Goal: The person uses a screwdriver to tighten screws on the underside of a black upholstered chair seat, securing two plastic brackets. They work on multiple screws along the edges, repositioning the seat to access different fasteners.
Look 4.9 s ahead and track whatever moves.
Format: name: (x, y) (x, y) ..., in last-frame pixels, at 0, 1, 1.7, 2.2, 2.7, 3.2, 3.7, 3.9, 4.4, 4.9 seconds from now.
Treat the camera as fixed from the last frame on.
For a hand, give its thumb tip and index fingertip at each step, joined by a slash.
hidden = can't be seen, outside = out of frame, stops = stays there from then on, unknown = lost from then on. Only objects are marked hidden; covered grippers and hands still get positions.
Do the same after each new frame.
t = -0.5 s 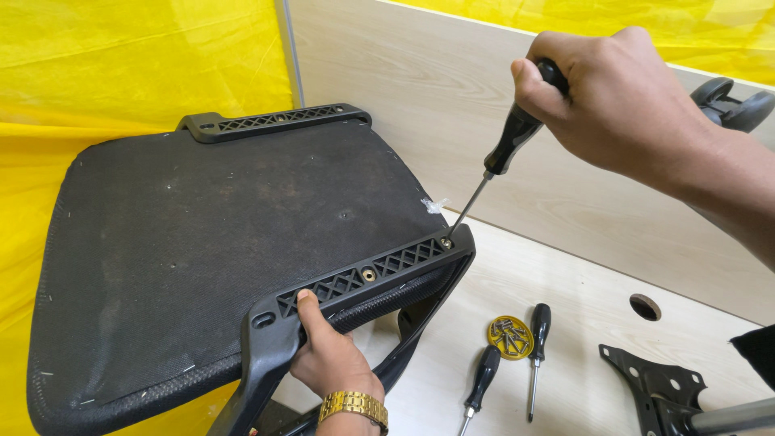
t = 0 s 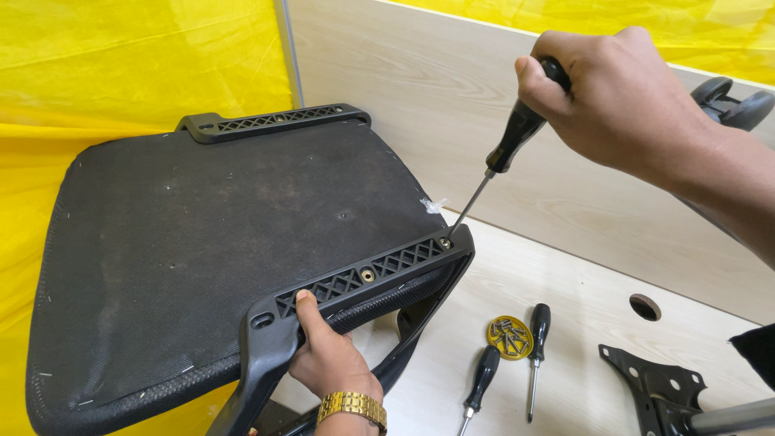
black-handled screwdriver: (504, 154) (495, 151) (502, 155) (514, 159) (518, 159) (517, 154) (524, 140) (513, 146) (511, 148) (501, 141)
left hand: (303, 292)/(321, 303) (299, 292)/(313, 304) (308, 291)/(327, 299) (342, 285)/(319, 317) (365, 276)/(338, 309) (365, 277)/(334, 304) (352, 272)/(336, 296) (354, 273)/(354, 293) (352, 271)/(355, 288) (350, 267)/(355, 285)
right hand: (524, 63)/(543, 81) (506, 74)/(518, 74) (513, 69)/(548, 91) (524, 81)/(582, 109) (530, 86)/(592, 118) (520, 83)/(568, 91) (538, 60)/(566, 61) (521, 75)/(552, 74) (518, 69)/(549, 82) (511, 72)/(525, 68)

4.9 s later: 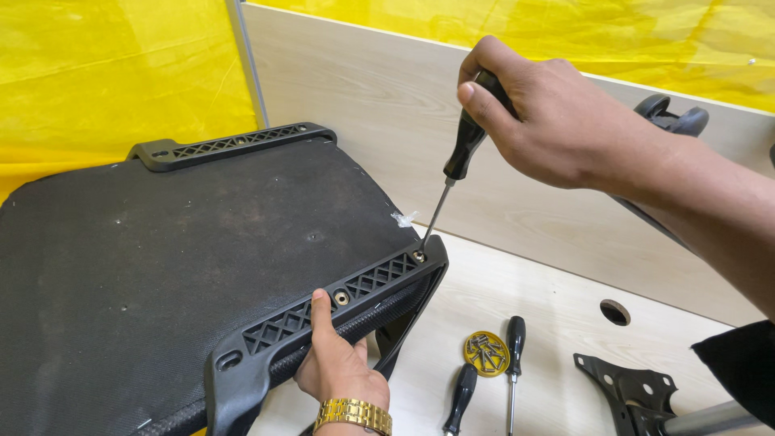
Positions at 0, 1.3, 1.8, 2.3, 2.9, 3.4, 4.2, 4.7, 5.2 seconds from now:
right hand: (464, 94)/(479, 88) (465, 115)/(460, 60) (476, 107)/(464, 56) (475, 110)/(458, 69) (490, 89)/(471, 60) (488, 100)/(465, 73) (499, 99)/(476, 59) (497, 100)/(468, 70) (475, 110)/(456, 66)

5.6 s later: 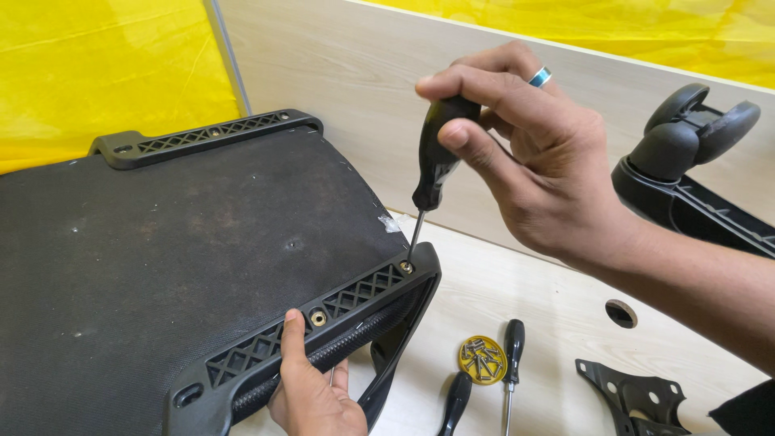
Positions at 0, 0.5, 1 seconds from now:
black-handled screwdriver: (430, 185) (430, 175) (445, 167)
right hand: (445, 138)/(424, 84) (471, 123)/(442, 71) (481, 104)/(460, 56)

